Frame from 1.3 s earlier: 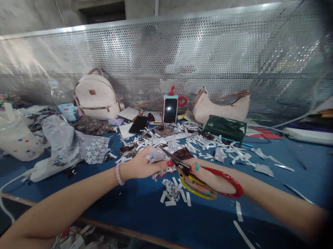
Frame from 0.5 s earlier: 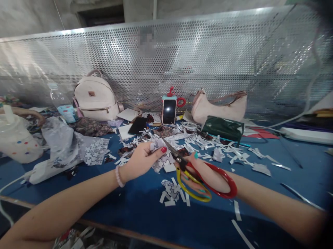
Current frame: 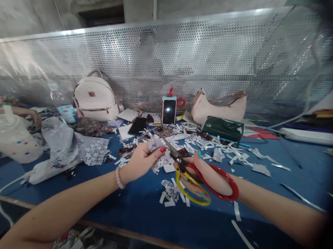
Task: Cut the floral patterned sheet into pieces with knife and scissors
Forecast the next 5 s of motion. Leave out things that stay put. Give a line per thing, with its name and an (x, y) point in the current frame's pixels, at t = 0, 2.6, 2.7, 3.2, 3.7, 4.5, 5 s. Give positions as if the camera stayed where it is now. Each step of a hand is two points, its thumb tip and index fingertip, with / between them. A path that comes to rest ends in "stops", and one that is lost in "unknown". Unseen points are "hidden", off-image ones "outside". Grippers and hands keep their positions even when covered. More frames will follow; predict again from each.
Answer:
scissors with red and yellow handles: (191, 173) hidden (193, 144) (202, 142) stops
small lavender floral piece: (157, 145) (151, 138) (150, 137) (164, 150) (169, 149) stops
left hand: (165, 148)/(157, 157) (156, 140)/(153, 144) (154, 139)/(154, 136) (162, 149)/(166, 142) (164, 153)/(169, 140) (167, 160)/(171, 136) (167, 156)/(169, 136)

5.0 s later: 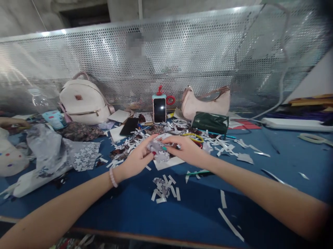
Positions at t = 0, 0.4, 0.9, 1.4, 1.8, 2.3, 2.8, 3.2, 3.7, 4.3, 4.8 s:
small lavender floral piece: (159, 148) (157, 148) (157, 152) (160, 153) (160, 156) (160, 159) (160, 154) (168, 158) (163, 158) stops
crumpled lavender floral offcut: hidden hidden hidden hidden hidden hidden (154, 145) (141, 140) (136, 143) stops
left hand: (157, 155)/(158, 135) (160, 159)/(157, 133) (164, 166)/(159, 135) (161, 164)/(158, 134) (161, 157)/(160, 141) (157, 156)/(159, 151) (151, 148)/(152, 147) (136, 136)/(137, 131) (161, 163)/(161, 164) (159, 157)/(158, 160) (158, 153)/(158, 156)
right hand: (167, 146)/(159, 144) (164, 154)/(161, 154) (165, 155)/(160, 157) (166, 152)/(162, 155) (166, 155)/(165, 157) (166, 155)/(166, 158) (168, 157)/(169, 157) (174, 160)/(178, 156) (164, 156)/(163, 156) (165, 155)/(167, 154) (168, 153)/(167, 152)

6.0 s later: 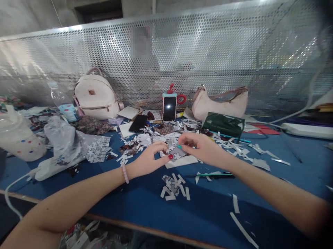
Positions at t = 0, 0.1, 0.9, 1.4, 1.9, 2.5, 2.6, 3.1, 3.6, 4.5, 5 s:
small lavender floral piece: (175, 151) (175, 151) (187, 161) (189, 160) (190, 158) (191, 160) (191, 160) (191, 159) (193, 158) (191, 158) (188, 159)
left hand: (170, 156)/(169, 157) (171, 156)/(170, 155) (172, 169)/(174, 154) (169, 167)/(173, 156) (173, 166)/(175, 154) (173, 153)/(179, 151) (173, 153)/(179, 151) (172, 153)/(179, 153) (175, 170)/(189, 159) (172, 163)/(186, 160) (173, 163)/(184, 158)
right hand: (181, 147)/(181, 147) (181, 146)/(181, 147) (193, 156)/(194, 154) (195, 156)/(193, 155) (195, 154)/(195, 153) (195, 154)/(194, 156) (196, 154)/(195, 156) (198, 151)/(197, 153) (197, 152)/(198, 155) (199, 153)/(191, 153) (196, 153)/(188, 155)

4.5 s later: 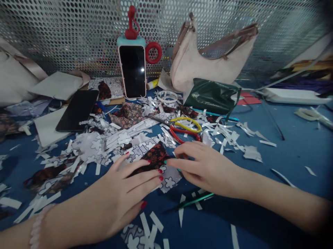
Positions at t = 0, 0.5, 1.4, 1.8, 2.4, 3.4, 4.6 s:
small lavender floral piece: (170, 178) (166, 183) (164, 184) (164, 183) (164, 181) (157, 183) (162, 168)
white card with dark floral fabric: (154, 160) (154, 160) (154, 160) (154, 160) (154, 160) (154, 160) (154, 168)
left hand: (138, 196)/(162, 184) (140, 198)/(159, 181) (141, 197)/(156, 183) (140, 194)/(156, 180) (141, 193)/(155, 182) (142, 195)/(154, 176) (143, 196)/(154, 175)
right hand: (182, 165)/(169, 164) (179, 172)/(165, 172) (174, 178)/(161, 179) (176, 173)/(161, 177) (176, 166)/(174, 167) (169, 185)/(167, 188) (167, 152)/(167, 163)

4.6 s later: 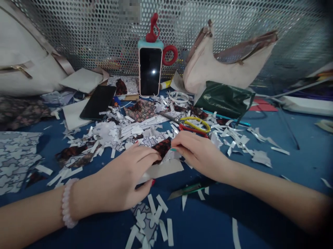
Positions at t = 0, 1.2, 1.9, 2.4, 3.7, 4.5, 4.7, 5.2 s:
scissors with red and yellow handles: (187, 124) (187, 124) (187, 124) (187, 124) (187, 124) (185, 128) (186, 133) (197, 140)
small lavender floral piece: (171, 156) (168, 170) (156, 164) (165, 165) (143, 153) (144, 151) (146, 154) (159, 165)
white card with dark floral fabric: (162, 158) (159, 161) (152, 164) stops
left hand: (152, 178)/(163, 162) (152, 175)/(157, 175) (145, 164)/(146, 169) (146, 161)/(148, 164) (140, 140)/(140, 145) (138, 142)/(139, 147) (140, 146)/(141, 151) (145, 160)/(148, 159)
right hand: (177, 143)/(176, 152) (185, 149)/(184, 155) (186, 142)/(185, 149) (180, 163)/(179, 171) (164, 159)/(163, 165) (190, 130)/(189, 135) (190, 135)/(184, 136) (171, 165)/(164, 159)

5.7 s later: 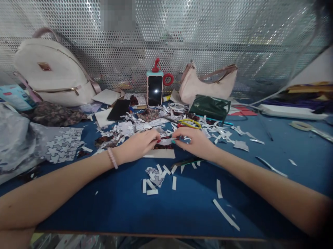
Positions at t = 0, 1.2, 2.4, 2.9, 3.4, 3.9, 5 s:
small lavender floral piece: (166, 141) (162, 136) (160, 133) (160, 133) (159, 133) (162, 136) (168, 145)
left hand: (156, 141)/(159, 143) (153, 135)/(155, 136) (155, 133)/(153, 133) (155, 134)/(153, 134) (154, 133)/(151, 133) (156, 138)/(155, 138) (160, 144)/(163, 145)
right hand: (176, 140)/(173, 141) (173, 140)/(173, 145) (170, 140)/(166, 144) (168, 140)/(164, 142) (171, 139)/(166, 142) (187, 126)/(181, 129) (179, 140)/(172, 145)

